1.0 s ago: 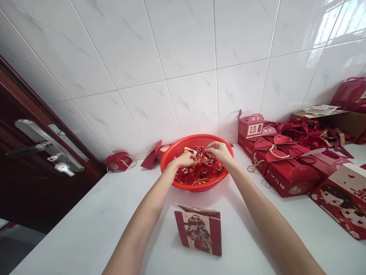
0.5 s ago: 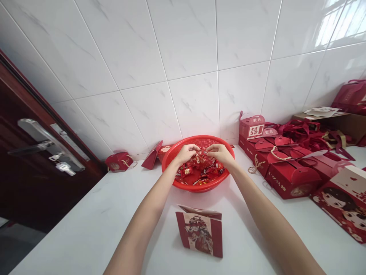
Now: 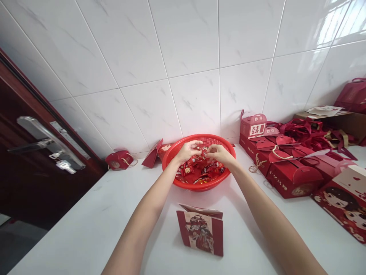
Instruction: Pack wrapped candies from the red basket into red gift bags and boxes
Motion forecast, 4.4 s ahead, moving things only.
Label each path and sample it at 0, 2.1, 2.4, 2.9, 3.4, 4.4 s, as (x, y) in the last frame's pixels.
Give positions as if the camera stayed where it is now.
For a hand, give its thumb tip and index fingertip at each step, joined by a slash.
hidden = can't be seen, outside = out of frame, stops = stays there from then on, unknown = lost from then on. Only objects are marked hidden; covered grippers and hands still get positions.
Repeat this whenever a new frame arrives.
left hand: (202, 153)/(203, 145) (192, 171)/(191, 163) (195, 160)/(193, 161) (202, 147)/(193, 151) (203, 152)/(199, 145) (195, 149)/(201, 149)
right hand: (204, 156)/(208, 154) (206, 150)/(211, 151) (206, 148)/(211, 149) (208, 146)/(210, 148) (208, 144)/(211, 144) (208, 149)/(212, 143)

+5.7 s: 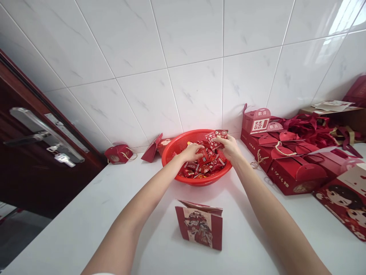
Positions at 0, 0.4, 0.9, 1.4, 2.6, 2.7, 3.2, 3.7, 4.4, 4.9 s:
small dark wrapped candy: hidden hidden hidden hidden hidden hidden (201, 171) (198, 144) (198, 143) (200, 141)
left hand: (207, 157)/(207, 153) (205, 165)/(196, 160) (202, 168)/(202, 160) unknown

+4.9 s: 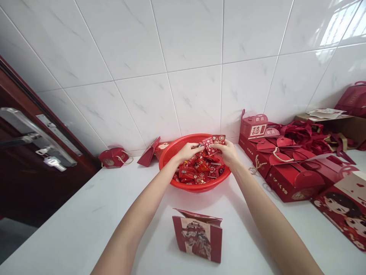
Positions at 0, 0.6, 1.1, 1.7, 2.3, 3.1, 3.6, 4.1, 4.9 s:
red gift box with wedding couple picture: (198, 237) (198, 237) (198, 237) (198, 237) (199, 240) (206, 217) (205, 218) stops
bunch of red patterned candy packets: (213, 144) (212, 143) (200, 155) (196, 171) (240, 159) (222, 171) (206, 181) (202, 186) (200, 186)
small dark wrapped candy: (198, 146) (194, 150) (178, 159) hidden hidden hidden hidden hidden hidden
left hand: (208, 148)/(204, 152) (194, 142)/(198, 148) (179, 142)/(182, 149) (167, 155)/(172, 159) (187, 241)/(192, 236) (198, 208)/(205, 194) (200, 215)/(205, 187) (201, 218)/(206, 189) (200, 218)/(205, 184)
right hand: (210, 146)/(213, 143) (207, 145)/(212, 143) (194, 163)/(196, 153) (186, 183)/(191, 167) (225, 174)/(227, 159) (212, 180)/(213, 170) (204, 188)/(200, 182) (203, 189)/(196, 186) (192, 194)/(196, 192)

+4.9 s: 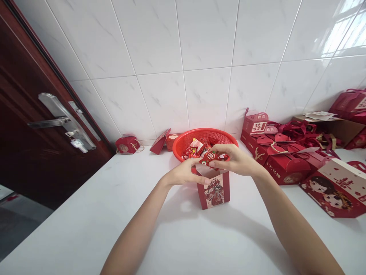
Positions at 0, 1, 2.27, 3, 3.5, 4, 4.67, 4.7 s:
red gift box with wedding couple picture: (213, 189) (213, 180) (215, 173) (310, 186) (327, 191) (319, 184) stops
red floral gift box with gold characters: (160, 142) (160, 142) (160, 142) (160, 142) (160, 142) (160, 142) (167, 138) (167, 138)
left hand: (212, 183)/(214, 163) (208, 171)/(213, 160) (202, 156)/(202, 152) (207, 161)/(205, 159) (204, 161)/(205, 162) (204, 162)/(205, 162) (169, 138)/(167, 133) (169, 138)/(167, 134)
right hand: (208, 163)/(210, 163) (222, 154)/(218, 149) (216, 147)/(221, 155) (320, 165)/(322, 168) (353, 186)/(359, 187) unknown

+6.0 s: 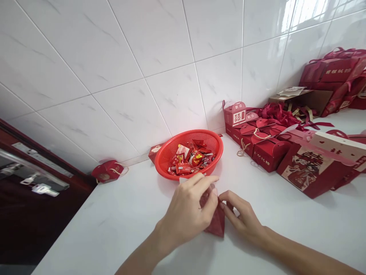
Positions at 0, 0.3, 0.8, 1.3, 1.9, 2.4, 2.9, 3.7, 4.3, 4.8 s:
red floral gift box with gold characters: (214, 215) (200, 216) stops
red plastic basket: (189, 156) (189, 156) (189, 156) (189, 160) (189, 166) stops
red and yellow candy packet: hidden hidden hidden hidden (199, 148) (201, 142) (201, 141) (202, 142) (202, 144) (201, 158)
left hand: (213, 187)/(219, 180) (197, 180)/(200, 185) (189, 163)/(186, 169) unknown
right hand: (222, 203)/(217, 207) (221, 200)/(217, 207) (223, 199)/(217, 199) (201, 165)/(197, 160) (210, 151)/(204, 146) (208, 147)/(205, 139) (207, 146)/(204, 137) (206, 146)/(204, 138) (205, 147)/(203, 139) (199, 148)/(199, 144)

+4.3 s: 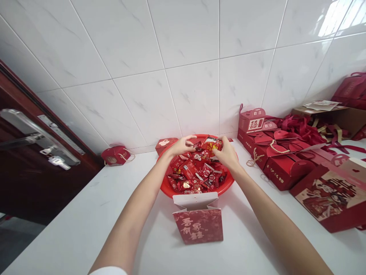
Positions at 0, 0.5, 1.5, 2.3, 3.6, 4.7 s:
red and yellow candy packet: (213, 147) (210, 162) stops
dark red wrapped candy: (193, 142) (196, 144) (208, 147) (208, 144) (216, 140) (218, 142)
left hand: (197, 150)/(197, 140) (199, 148)/(200, 144) (207, 148)/(206, 151) (207, 152)/(205, 145) (198, 158)/(194, 158) (199, 161)/(200, 156)
right hand: (215, 150)/(215, 141) (209, 150)/(209, 146) (208, 149)/(210, 146) (206, 149)/(207, 148) (216, 141)/(218, 143) (214, 141)/(216, 141)

